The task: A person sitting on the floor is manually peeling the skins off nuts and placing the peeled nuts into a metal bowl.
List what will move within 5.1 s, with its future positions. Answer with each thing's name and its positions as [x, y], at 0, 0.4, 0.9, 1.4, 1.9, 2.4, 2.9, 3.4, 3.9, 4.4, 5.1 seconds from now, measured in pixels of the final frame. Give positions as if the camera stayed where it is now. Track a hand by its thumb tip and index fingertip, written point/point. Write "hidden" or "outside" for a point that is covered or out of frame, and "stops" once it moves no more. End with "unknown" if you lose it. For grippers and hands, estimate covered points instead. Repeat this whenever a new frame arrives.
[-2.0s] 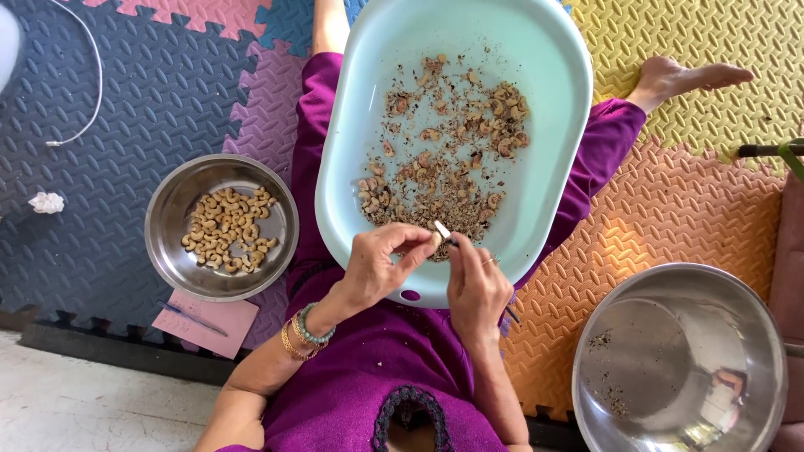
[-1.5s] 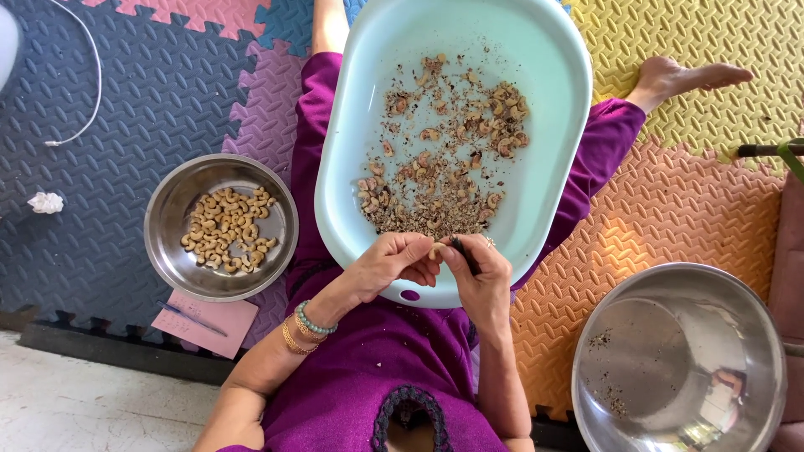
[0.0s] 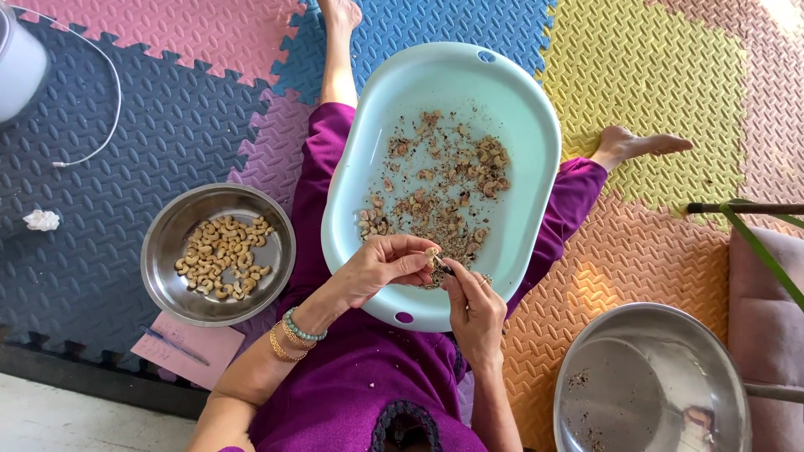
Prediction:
small black-handled peeling knife: [447, 269] [444, 266] [448, 254] [495, 245] [499, 251] [496, 249] [461, 241] [471, 249] [452, 253] [448, 258] [443, 263]
cashew nut: hidden hidden hidden hidden hidden hidden [448, 233] [448, 246] [442, 243] [436, 245] [429, 247]
left hand: [425, 258]/[434, 248] [426, 257]/[431, 248] [432, 276]/[437, 267] [281, 251]/[279, 220] [391, 241]/[397, 235] [409, 201]/[420, 202] [446, 236]/[449, 225] [437, 247]/[442, 238] [432, 248]/[435, 234] [430, 260]/[439, 239] [426, 260]/[434, 239]
right hand: [450, 278]/[446, 262] [450, 275]/[445, 259] [454, 266]/[454, 250] [496, 254]/[492, 245] [501, 261]/[493, 253] [498, 261]/[492, 252] [450, 246]/[453, 233] [457, 251]/[456, 244] [454, 258]/[445, 246] [453, 268]/[443, 256] [449, 271]/[443, 255]

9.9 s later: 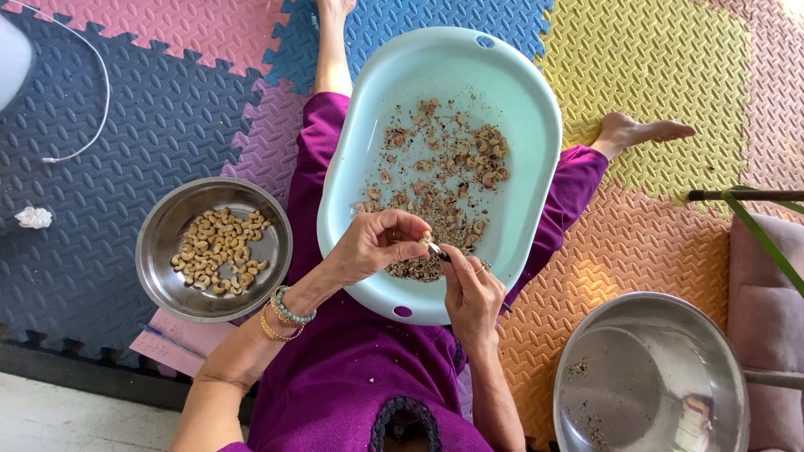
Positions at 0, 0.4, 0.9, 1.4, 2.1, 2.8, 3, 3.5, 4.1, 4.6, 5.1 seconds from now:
small black-handled peeling knife: [442, 255] [443, 252] [445, 253] [443, 252] [445, 247] [443, 249] [443, 249] [459, 243] [461, 252] [464, 250] [447, 254]
cashew nut: [425, 237] [427, 236] [426, 232] [427, 230] [429, 230] [425, 233] [426, 233] [434, 245] [440, 252] [440, 251] [436, 238]
left hand: [422, 250]/[424, 229] [418, 244]/[425, 229] [418, 239]/[426, 224] [421, 240]/[425, 221] [421, 236]/[426, 223] [417, 238]/[417, 226] [417, 239]/[415, 226] [424, 249]/[428, 232] [432, 255]/[437, 244] [431, 253]/[438, 242] [425, 241]/[433, 230]

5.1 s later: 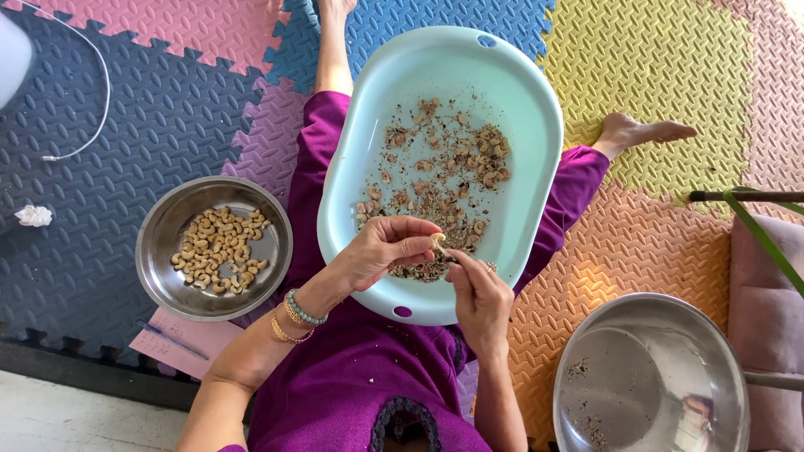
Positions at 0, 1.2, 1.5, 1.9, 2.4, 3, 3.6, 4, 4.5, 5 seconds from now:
left hand: [427, 243]/[435, 232] [427, 246]/[428, 230] [427, 242]/[431, 232] [425, 240]/[430, 229] [424, 241]/[429, 229] [427, 240]/[432, 228] [418, 228]/[435, 226] [421, 236]/[435, 226] [428, 240]/[437, 227] [412, 232]/[425, 229]

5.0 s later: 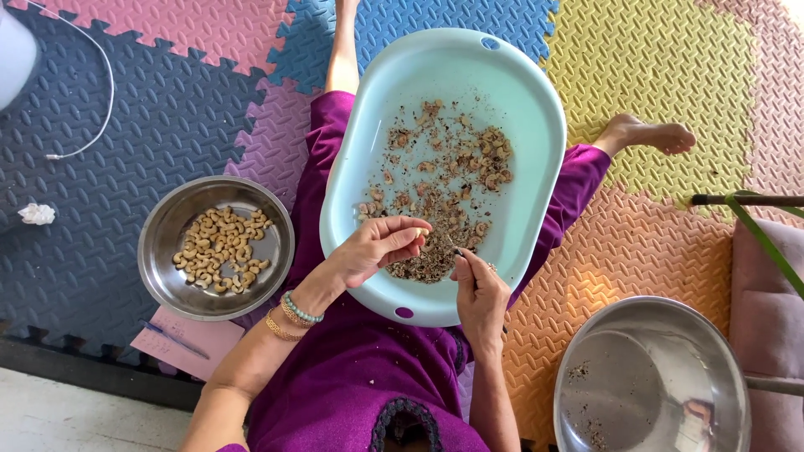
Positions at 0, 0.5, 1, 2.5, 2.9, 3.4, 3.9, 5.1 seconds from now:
small black-handled peeling knife: [457, 250] [468, 254] [476, 254] [443, 257] [461, 263] [458, 257] [460, 254] [450, 266]
cashew nut: hidden hidden hidden [433, 243] [438, 250] [438, 253] [438, 259] [438, 252]
left hand: [413, 231]/[426, 228] [310, 179]/[314, 165] [422, 121]/[424, 112] [426, 247]/[436, 230] [433, 256]/[439, 242] [435, 257]/[439, 244] [434, 272]/[440, 251] [431, 263]/[437, 241]
right hand: [460, 260]/[456, 252] [469, 261]/[464, 253] [474, 260]/[469, 254] [446, 264]/[439, 254] [441, 262]/[443, 254] [443, 259]/[440, 251] [445, 256]/[443, 253] [450, 271]/[443, 263]

